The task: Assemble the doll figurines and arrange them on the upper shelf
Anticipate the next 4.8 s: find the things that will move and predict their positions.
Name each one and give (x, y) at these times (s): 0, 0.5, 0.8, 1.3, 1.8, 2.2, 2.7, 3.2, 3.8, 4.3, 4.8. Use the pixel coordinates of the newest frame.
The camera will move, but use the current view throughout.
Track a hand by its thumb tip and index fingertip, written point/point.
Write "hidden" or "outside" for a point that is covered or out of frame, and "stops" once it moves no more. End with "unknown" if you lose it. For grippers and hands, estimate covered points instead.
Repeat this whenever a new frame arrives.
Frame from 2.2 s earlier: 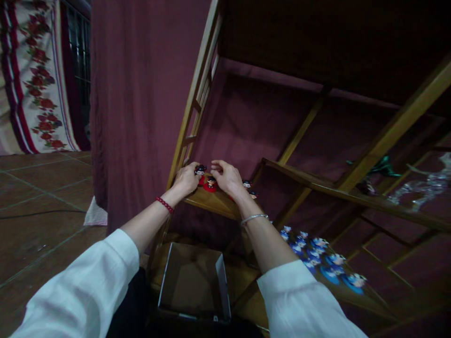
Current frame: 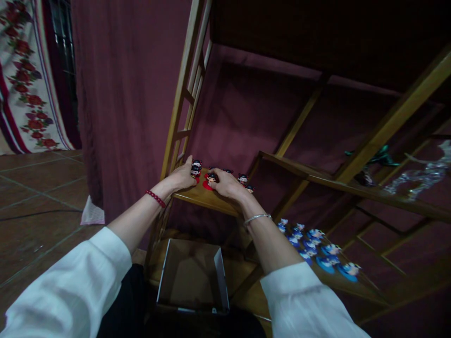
left hand: (197, 183)/(191, 156) (199, 184)/(198, 157) (198, 183)/(197, 162) (240, 219)/(238, 202) (238, 212)/(235, 198) (235, 206)/(231, 198) (236, 206)/(231, 195) (237, 207)/(234, 196) (237, 207)/(234, 197) (238, 207)/(234, 195) (238, 205)/(233, 199)
right hand: (210, 183)/(209, 173) (219, 177)/(214, 163) (234, 176)/(229, 163) (247, 205)/(237, 200) (242, 200)/(234, 199) (239, 199)/(231, 196) (245, 200)/(237, 194) (246, 202)/(245, 193) (242, 199)/(241, 194) stops

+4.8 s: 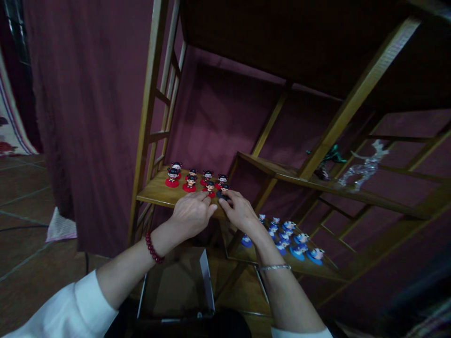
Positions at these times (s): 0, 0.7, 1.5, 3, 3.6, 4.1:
left hand: (215, 205)/(212, 199) (215, 205)/(209, 198) (216, 209)/(209, 199) (205, 212)/(203, 201) (188, 216)/(195, 202) (170, 200)/(177, 190)
right hand: (222, 199)/(220, 193) (224, 203)/(221, 198) (225, 205)/(222, 199) (208, 208)/(200, 201) (206, 209)/(197, 204) (194, 208)/(184, 204)

